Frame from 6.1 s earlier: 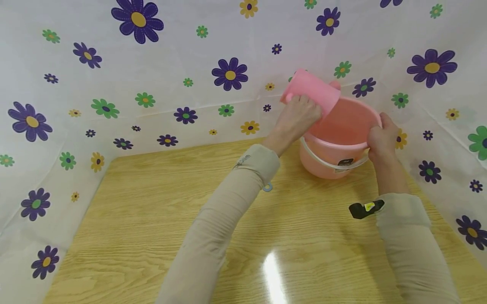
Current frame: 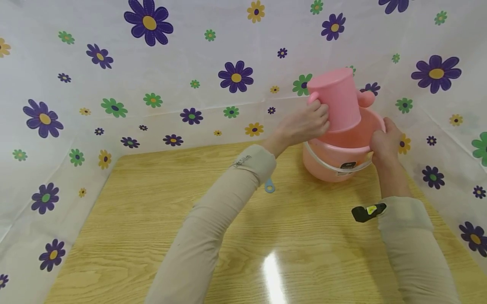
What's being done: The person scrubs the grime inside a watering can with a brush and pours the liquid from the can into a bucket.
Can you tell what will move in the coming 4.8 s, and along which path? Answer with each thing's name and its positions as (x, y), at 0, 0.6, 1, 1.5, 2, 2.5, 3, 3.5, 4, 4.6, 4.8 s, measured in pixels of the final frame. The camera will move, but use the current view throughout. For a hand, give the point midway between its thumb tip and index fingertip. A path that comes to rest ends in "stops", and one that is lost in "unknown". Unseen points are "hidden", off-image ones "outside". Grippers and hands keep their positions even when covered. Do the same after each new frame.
pink watering can: (336, 101) (343, 98) (337, 94) (334, 100) (330, 100) (327, 101) (320, 102) (306, 105) (291, 110) (276, 127) (276, 129)
left hand: (308, 119) (310, 114) (307, 108) (305, 114) (306, 116) (301, 117) (296, 121) (290, 127) (288, 130) (275, 143) (272, 146)

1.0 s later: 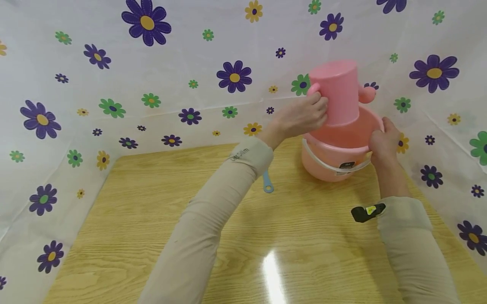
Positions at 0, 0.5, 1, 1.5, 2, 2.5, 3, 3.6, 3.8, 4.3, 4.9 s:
pink watering can: (336, 94) (332, 100) (329, 100) (325, 100) (318, 102) (305, 105) (290, 110) (275, 127) (274, 129) (259, 133) (224, 140)
left hand: (305, 108) (304, 114) (304, 115) (299, 117) (295, 120) (289, 127) (287, 130) (273, 143) (271, 146) (255, 149) (222, 151)

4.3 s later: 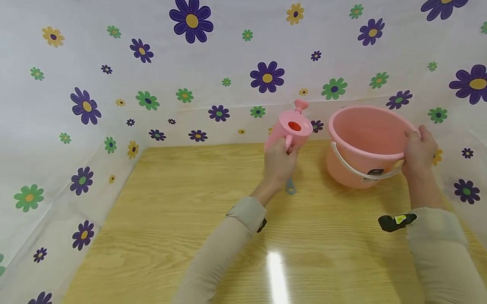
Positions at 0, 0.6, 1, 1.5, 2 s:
pink watering can: (289, 133) (253, 139) (230, 147) (215, 155) (206, 157)
left hand: (284, 149) (250, 149) (232, 150) (215, 154) (203, 164)
right hand: (399, 128) (408, 132) (420, 139) (397, 134) (353, 138)

